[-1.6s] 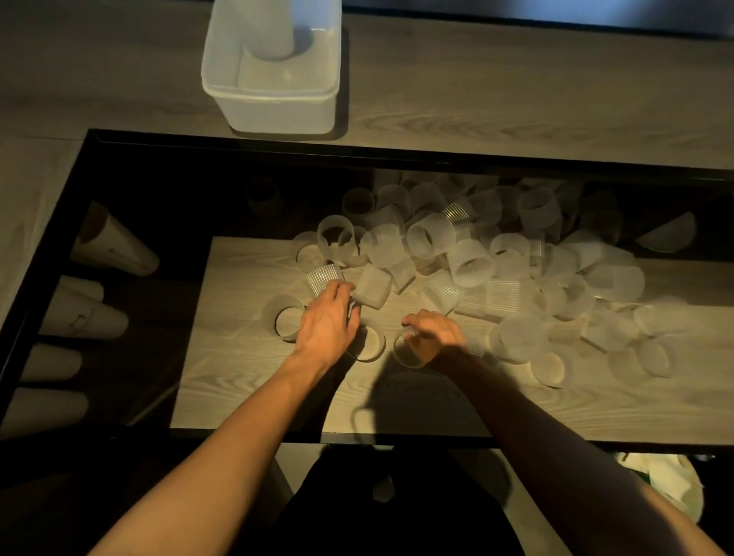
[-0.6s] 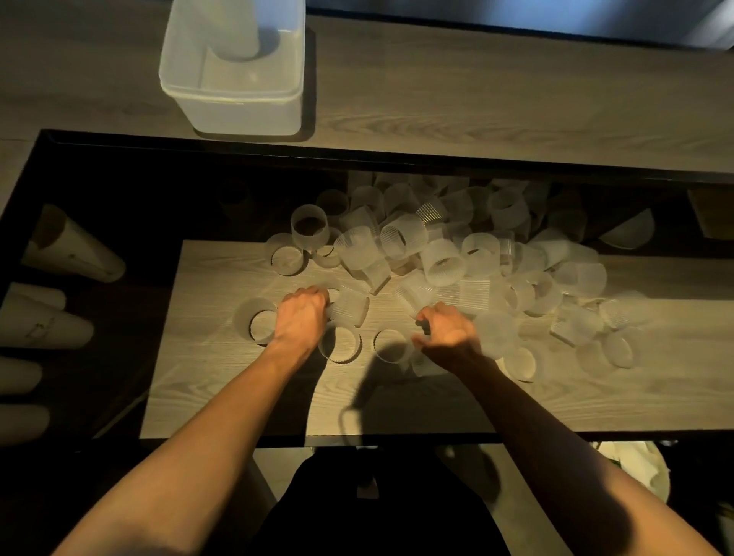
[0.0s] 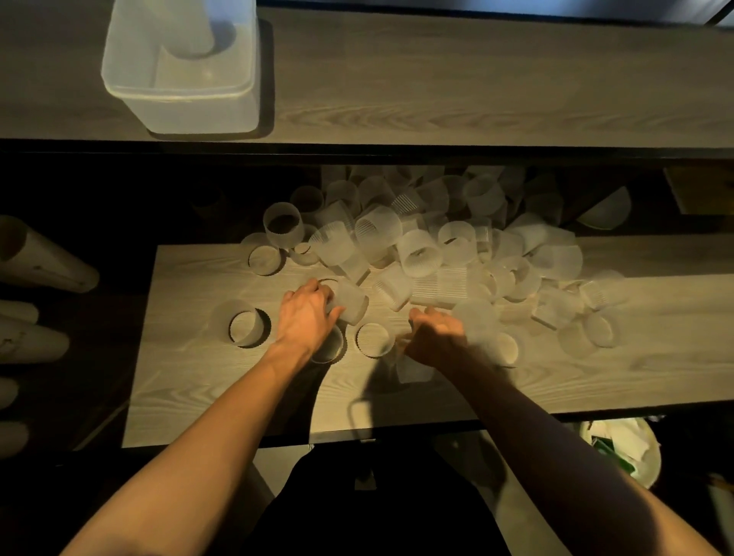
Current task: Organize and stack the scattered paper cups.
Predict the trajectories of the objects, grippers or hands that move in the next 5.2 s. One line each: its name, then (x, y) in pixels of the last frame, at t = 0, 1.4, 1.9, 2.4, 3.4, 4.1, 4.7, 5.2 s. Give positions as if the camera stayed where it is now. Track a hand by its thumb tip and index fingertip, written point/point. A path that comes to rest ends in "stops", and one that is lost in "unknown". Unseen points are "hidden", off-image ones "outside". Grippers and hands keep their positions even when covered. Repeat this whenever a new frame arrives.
ribbed translucent plastic cup: (325, 292) (330, 284) (327, 278) (322, 277) (332, 254) (343, 273) (326, 275) (323, 284)
translucent plastic cup: (349, 303) (369, 306) (372, 317) (318, 318) (291, 291) (296, 288) (270, 333) (263, 366)
translucent plastic cup: (414, 362) (397, 344) stops
translucent plastic cup: (393, 287) (394, 302) (349, 314) stops
left hand: (341, 303)/(329, 292) (362, 314)/(356, 306) (366, 333)/(364, 330) (321, 331)/(316, 332) (305, 305)/(298, 280) (300, 312)/(292, 304) (277, 357)/(267, 351) (268, 390)/(257, 385)
right hand: (401, 330)/(414, 317) (410, 283)/(415, 289) (407, 276)/(415, 283) (335, 277)/(327, 256) (332, 261)/(330, 237) (337, 272)/(337, 254) (337, 255)/(331, 249) (315, 274)/(309, 252)

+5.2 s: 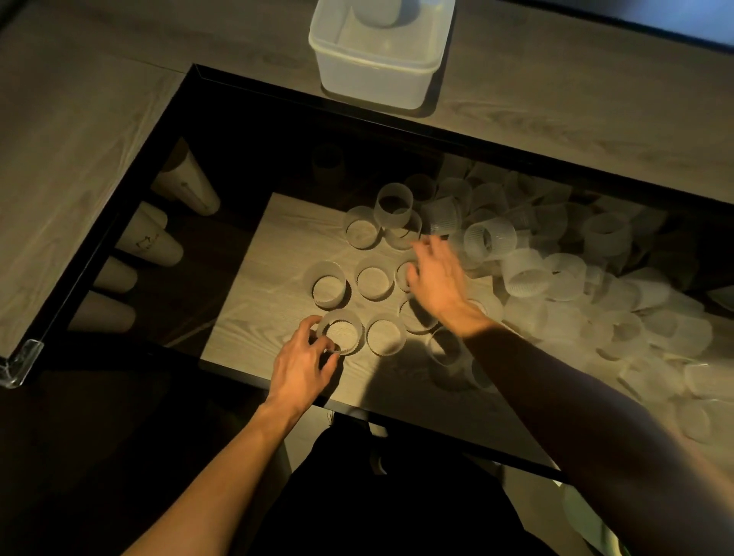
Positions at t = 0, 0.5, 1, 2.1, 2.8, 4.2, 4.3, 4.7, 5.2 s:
translucent plastic cup: (326, 285) (324, 282) (320, 274) (343, 323) (371, 265) (363, 284) (363, 284) (397, 264) (423, 261)
left hand: (337, 356)/(328, 348) (310, 323)/(298, 298) (321, 297)/(297, 252) (354, 346)/(329, 302) (375, 291)/(361, 237) (371, 301)/(359, 256) (371, 304)/(359, 258) (401, 284)/(394, 232) (434, 282)/(428, 231)
right hand: (412, 264)/(412, 240) (326, 301)/(327, 248) (317, 292)/(324, 240) (344, 347)/(343, 297) (370, 290)/(377, 227) (367, 303)/(374, 250) (363, 305)/(373, 252) (398, 284)/(411, 226) (421, 282)/(444, 229)

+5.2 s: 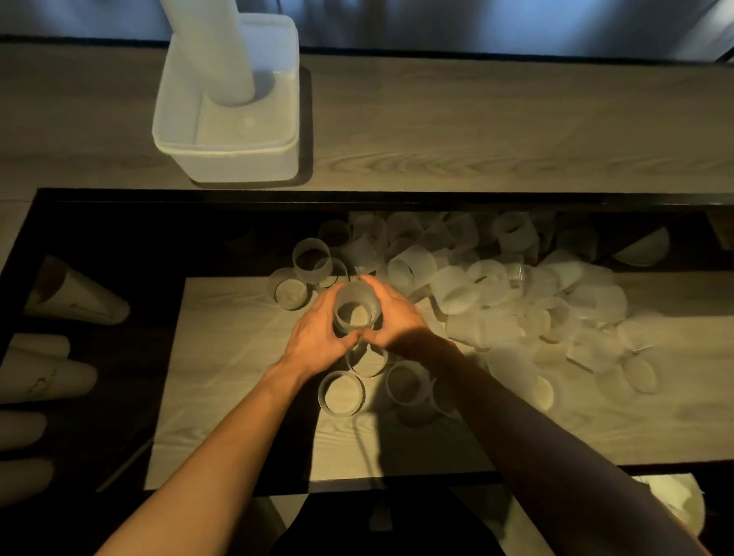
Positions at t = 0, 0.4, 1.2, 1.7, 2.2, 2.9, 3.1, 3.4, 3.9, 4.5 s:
translucent plastic cup: (357, 307) (348, 303) (352, 313) (373, 353) (373, 363) (336, 387) (337, 396) (337, 392) (350, 384) (433, 380)
left hand: (369, 331)/(350, 281) (366, 328)/(339, 280) (359, 339)/(339, 291) (385, 382)/(359, 326) (385, 389)/(365, 343) (354, 415)/(321, 364) (353, 423)/(322, 375) (357, 420)/(325, 371) (365, 411)/(332, 363) (451, 410)/(418, 352)
right hand: (358, 333)/(365, 274) (351, 328)/(355, 269) (355, 339)/(364, 286) (372, 379)/(377, 313) (379, 387)/(378, 333) (343, 414)/(328, 345) (341, 429)/(328, 355) (346, 421)/(330, 352) (363, 410)/(343, 346) (436, 412)/(427, 338)

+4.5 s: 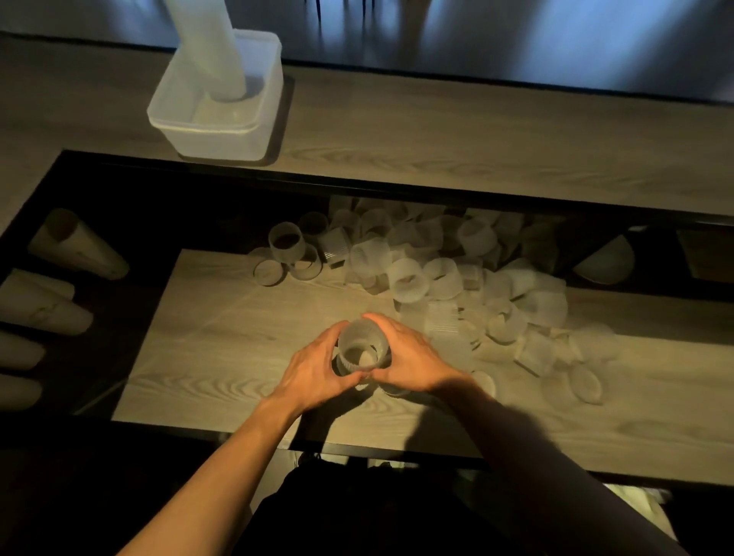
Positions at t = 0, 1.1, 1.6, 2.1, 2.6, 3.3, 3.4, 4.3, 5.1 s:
translucent plastic cup: (362, 346) (352, 359) (381, 315) (392, 300) (390, 295) (374, 321) (372, 323) (409, 371) (394, 376)
left hand: (372, 372)/(354, 322) (365, 385)/(349, 341) (385, 341)/(372, 294) (398, 328)/(384, 280) (394, 324)/(379, 278) (374, 348)/(363, 306) (374, 350)/(361, 308) (413, 400)/(395, 347) (402, 407)/(386, 353)
right hand: (360, 374)/(364, 311) (346, 387)/(354, 335) (377, 343)/(386, 296) (381, 327)/(399, 282) (381, 324)/(397, 278) (370, 347)/(381, 303) (369, 350)/(379, 304) (405, 399)/(417, 349) (384, 403)/(405, 355)

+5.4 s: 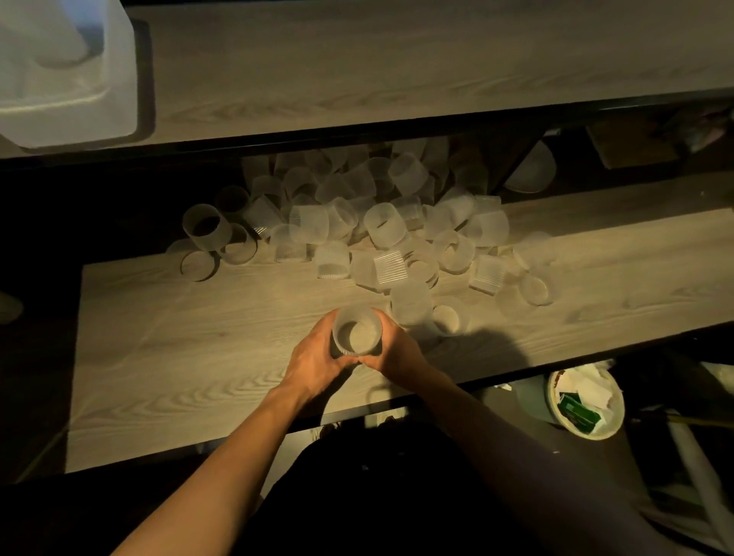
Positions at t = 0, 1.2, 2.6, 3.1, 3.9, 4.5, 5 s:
translucent plastic cup: (357, 330) (447, 317) (351, 341) stops
translucent plastic cup: (333, 260) (333, 260) (333, 260) (326, 262) (326, 278) (288, 304) (279, 316)
translucent plastic cup: hidden hidden (292, 197) (292, 197) (292, 197) (308, 232) (304, 256)
left hand: (367, 356)/(350, 310) (461, 347)/(435, 296) (315, 312)/(313, 286) (319, 270)/(306, 247) (319, 290)/(317, 254) (264, 291)/(266, 305) (261, 301)/(252, 317)
right hand: (354, 360)/(368, 312) (449, 350)/(449, 292) (358, 279)/(351, 269) (336, 267)/(337, 243) (331, 291)/(334, 264) (320, 248)/(334, 233) (311, 264)/(315, 264)

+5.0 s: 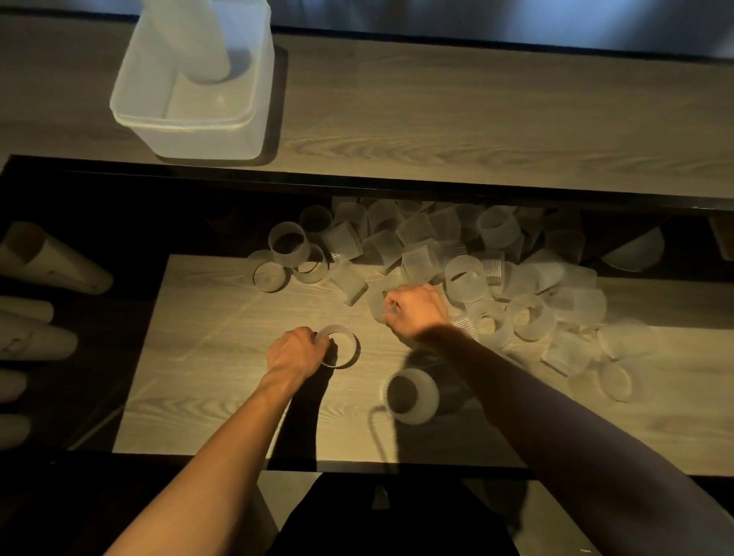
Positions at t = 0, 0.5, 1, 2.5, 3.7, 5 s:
translucent plastic cup: (385, 303) (372, 333) stops
translucent plastic cup: (345, 282) (343, 282) (354, 291) (345, 298) hidden hidden
translucent plastic cup: (289, 243) (289, 243) (289, 243) (289, 244) (281, 309) (257, 303)
translucent plastic cup: (267, 272) (267, 272) (267, 272) (259, 264) hidden (276, 348)
translucent plastic cup: (310, 264) (310, 264) (310, 264) (316, 263) (312, 291) (307, 289)
left hand: (325, 330)/(311, 342) (350, 285)/(338, 291) (357, 297)/(353, 288) (292, 259)/(278, 234) (243, 305)/(264, 321) (244, 305)/(226, 295)
right hand: (385, 306)/(388, 307) (392, 334)/(384, 327) (425, 336)/(422, 297) (321, 261)/(322, 251) (286, 279)/(293, 280) (292, 283)/(297, 293)

